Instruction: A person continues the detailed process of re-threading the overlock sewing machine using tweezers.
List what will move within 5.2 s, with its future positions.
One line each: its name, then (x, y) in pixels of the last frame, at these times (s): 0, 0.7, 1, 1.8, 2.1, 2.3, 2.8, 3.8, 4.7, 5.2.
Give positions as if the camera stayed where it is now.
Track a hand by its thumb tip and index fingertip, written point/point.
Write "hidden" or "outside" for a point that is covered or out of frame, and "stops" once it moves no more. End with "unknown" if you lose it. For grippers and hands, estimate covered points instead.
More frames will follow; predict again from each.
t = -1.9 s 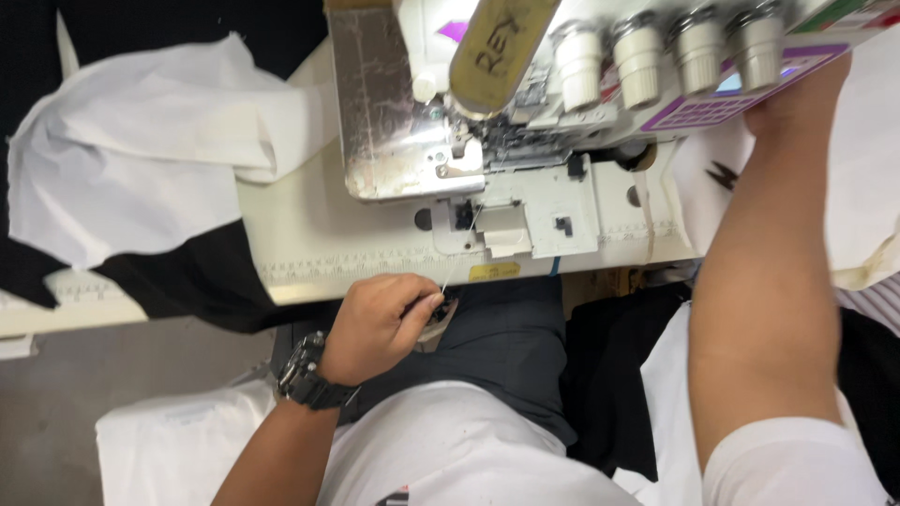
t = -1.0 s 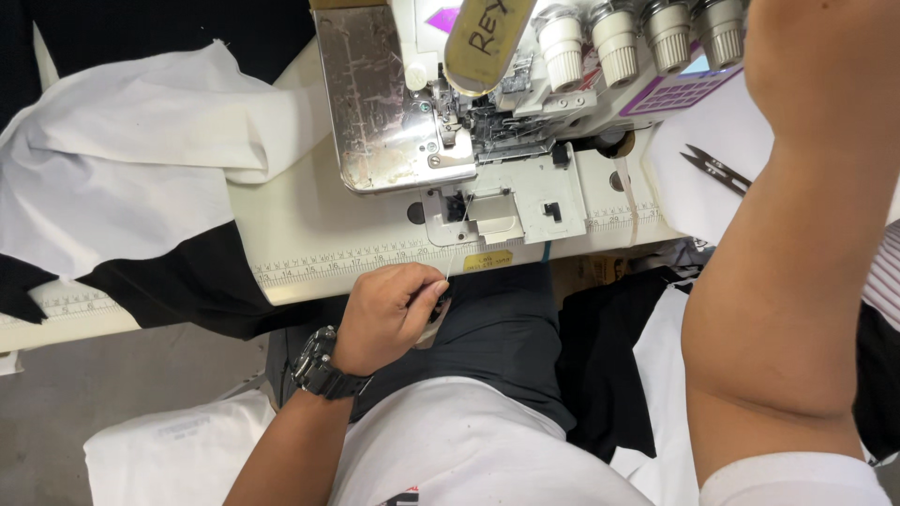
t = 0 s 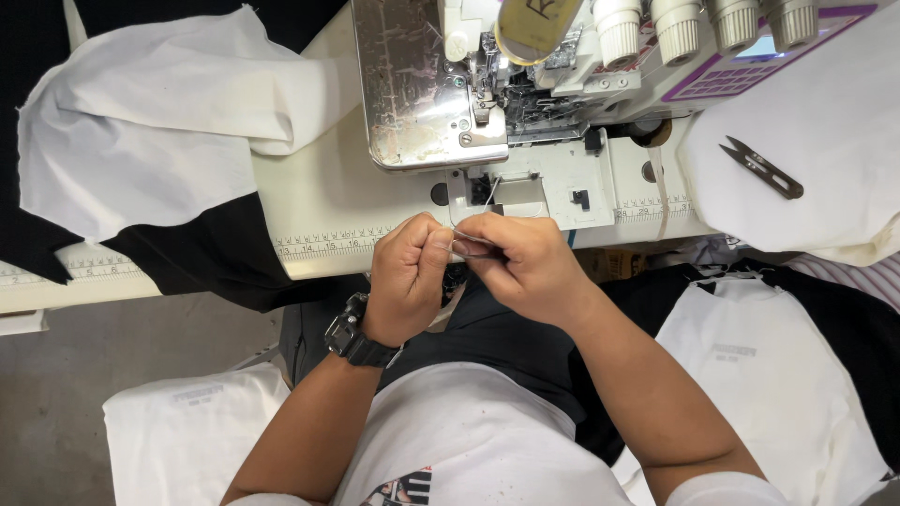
metal tweezers: (478, 242) (508, 235) (509, 235) (500, 258) (518, 243) (513, 245) (520, 238) (546, 236) (547, 231) (526, 231)
white thread: (457, 231) (465, 230) (472, 229) (485, 236) (475, 237) (479, 237) (476, 234) (494, 231) (499, 215) (512, 205)
left hand: (439, 235)/(449, 266) (446, 229)/(434, 266) (478, 246)/(476, 216) (485, 253)/(468, 257) (449, 251)/(442, 265) (491, 283)/(474, 260) (447, 242)/(445, 270) (468, 243)/(436, 274) (480, 215)/(479, 234) (490, 216)/(503, 240)
right hand: (464, 254)/(452, 251) (490, 235)/(482, 242) (487, 237)/(480, 240) (504, 257)/(505, 260) (508, 248)/(504, 255) (502, 251)/(501, 256) (512, 249)/(506, 252) (524, 240)/(517, 241) (547, 245)/(536, 229) (538, 245)/(527, 237)

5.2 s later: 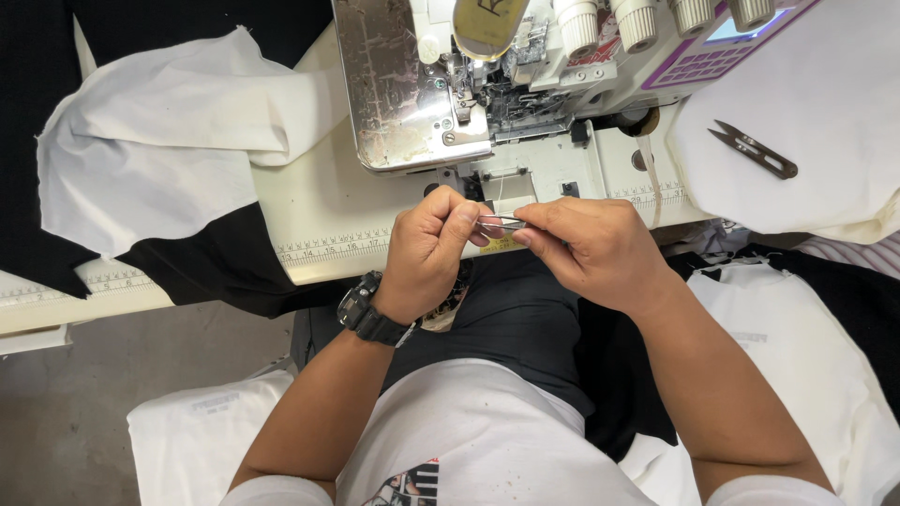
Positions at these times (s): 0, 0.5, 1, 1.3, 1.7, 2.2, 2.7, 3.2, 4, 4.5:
metal tweezers: (512, 224) (528, 172) (542, 130) (536, 129) (534, 131) (540, 146) (519, 150) (498, 182) (569, 165) (568, 143)
left hand: (474, 210)/(490, 233) (459, 212)/(455, 205) (418, 200)/(411, 216) (423, 201)/(412, 218) (423, 203)/(412, 219) (425, 204)/(413, 221) (426, 207)/(413, 222) (440, 215)/(433, 204) (483, 220)/(472, 212) (490, 233)/(473, 212)
right hand: (524, 236)/(514, 229) (587, 166)/(585, 169) (556, 144)/(566, 155) (551, 141)/(558, 149) (543, 147)/(552, 143) (534, 158)/(544, 152) (532, 166)/(540, 169) (514, 201)/(525, 196) (569, 178)/(568, 164) (562, 159)/(564, 145)

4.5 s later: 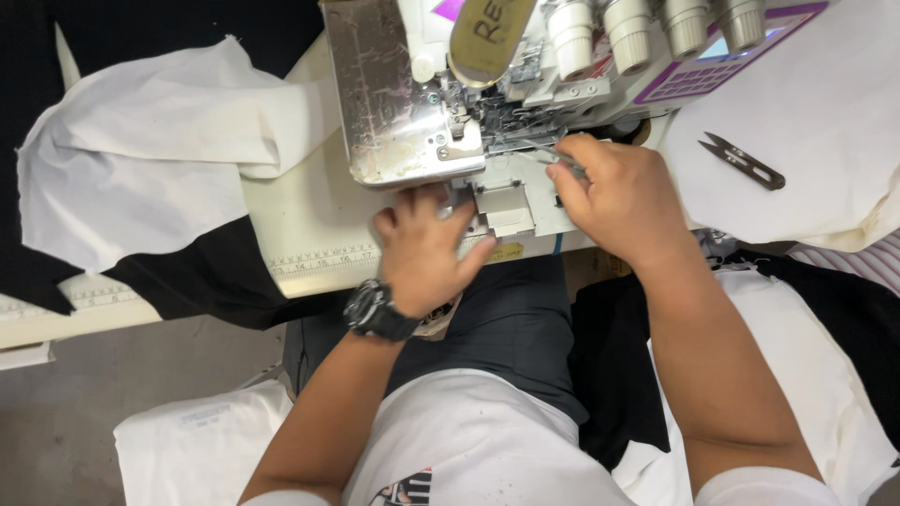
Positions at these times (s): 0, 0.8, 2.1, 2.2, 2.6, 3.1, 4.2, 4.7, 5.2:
metal tweezers: (562, 156) (532, 149) (542, 145) (548, 150) (556, 173) (549, 168) (528, 135) (523, 133) (566, 161)
left hand: (485, 246)/(467, 224) (386, 215)/(379, 240) (400, 217)/(377, 258) (395, 219)/(378, 255) (496, 166)/(489, 138) (469, 149)/(467, 160) (358, 159)/(365, 148) (401, 199)/(317, 155) (442, 191)/(363, 140)
right hand: (556, 172)/(558, 159) (547, 162)/(547, 173) (535, 148)/(537, 160) (543, 155)/(542, 167) (549, 176)/(564, 187) (542, 174)/(554, 184) (525, 137)/(535, 152) (520, 141)/(535, 154) (559, 167)/(567, 171)

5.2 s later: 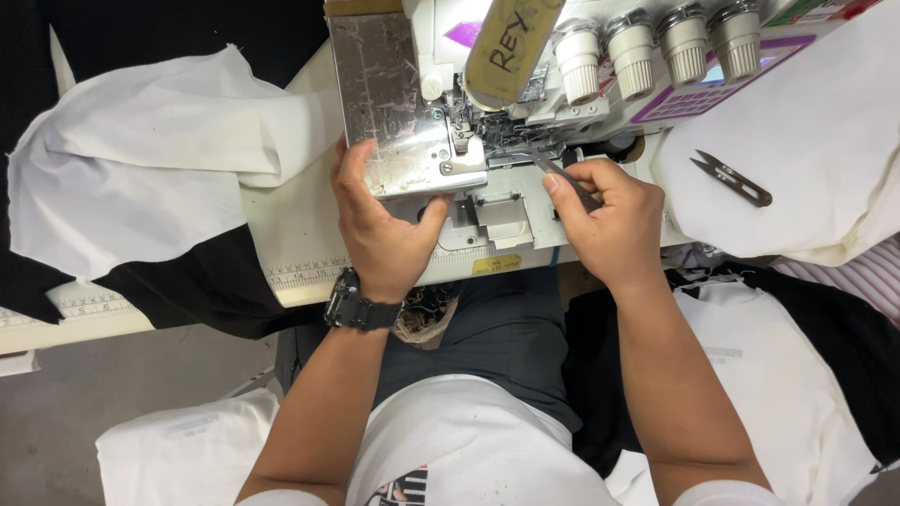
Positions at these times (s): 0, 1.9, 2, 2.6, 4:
metal tweezers: (565, 177) (741, 253) (658, 263) (537, 178) (514, 158)
scratched metal cloth plate: (395, 112) (297, 76) (302, 89) (293, 90) (295, 82)
left hand: (443, 204)/(367, 153) (323, 46)/outside (319, 52)/(303, 5) (297, 26)/(289, 33) (303, 26)/(281, 41)
right hand: (559, 183)/(565, 187) (784, 323)/(758, 262) (675, 316)/(659, 269) (531, 175)/(546, 168) (488, 152)/(506, 151)

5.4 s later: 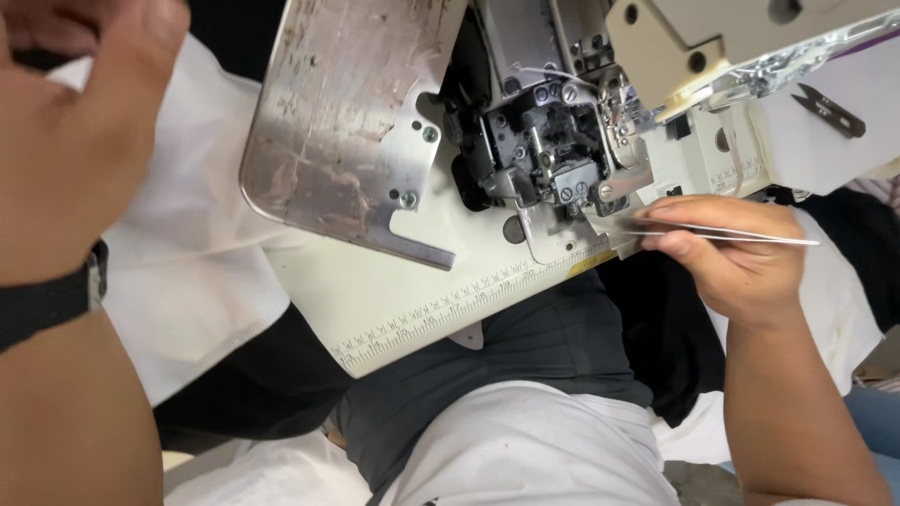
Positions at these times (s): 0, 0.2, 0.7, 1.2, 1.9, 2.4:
metal tweezers: (717, 232) (714, 231) (694, 238) (698, 286) (729, 199) (703, 121)
left hand: (147, 1)/(120, 51) (176, 76)/(147, 53) (200, 76)/(172, 63) (220, 90)/(184, 79) (224, 97)/(178, 85) (233, 90)/(179, 84)
right hand: (657, 246)/(661, 220) (653, 242)/(671, 223) (644, 239)/(653, 222) (655, 254)/(680, 241) (700, 236)/(704, 186) (644, 136)/(672, 119)

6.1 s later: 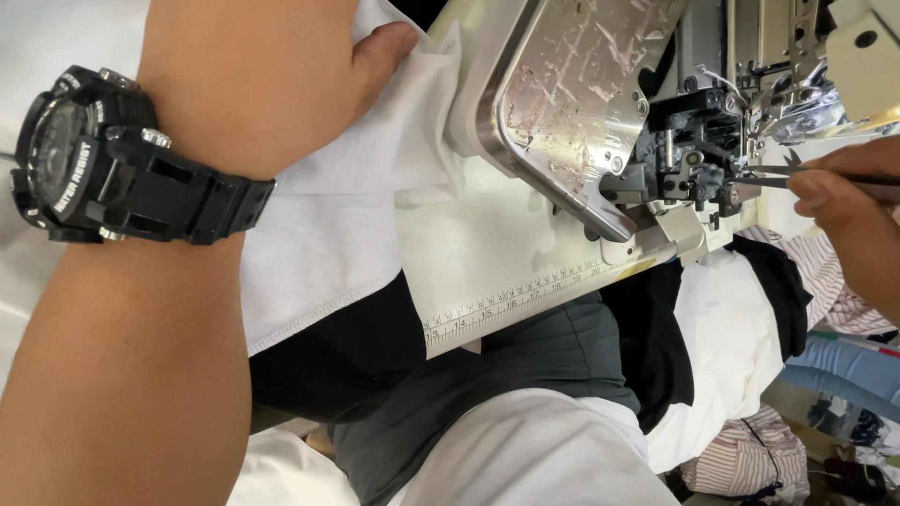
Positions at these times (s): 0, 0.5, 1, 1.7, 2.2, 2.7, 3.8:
metal tweezers: (830, 180) (825, 183) (802, 255) (809, 241) (747, 254) (798, 246) (820, 258)
right hand: (802, 188)/(809, 174) (818, 195)/(818, 184) (773, 238)/(772, 246) (750, 217)/(761, 229) (716, 260)/(735, 248) (819, 253)/(785, 246) (851, 301)/(864, 278)

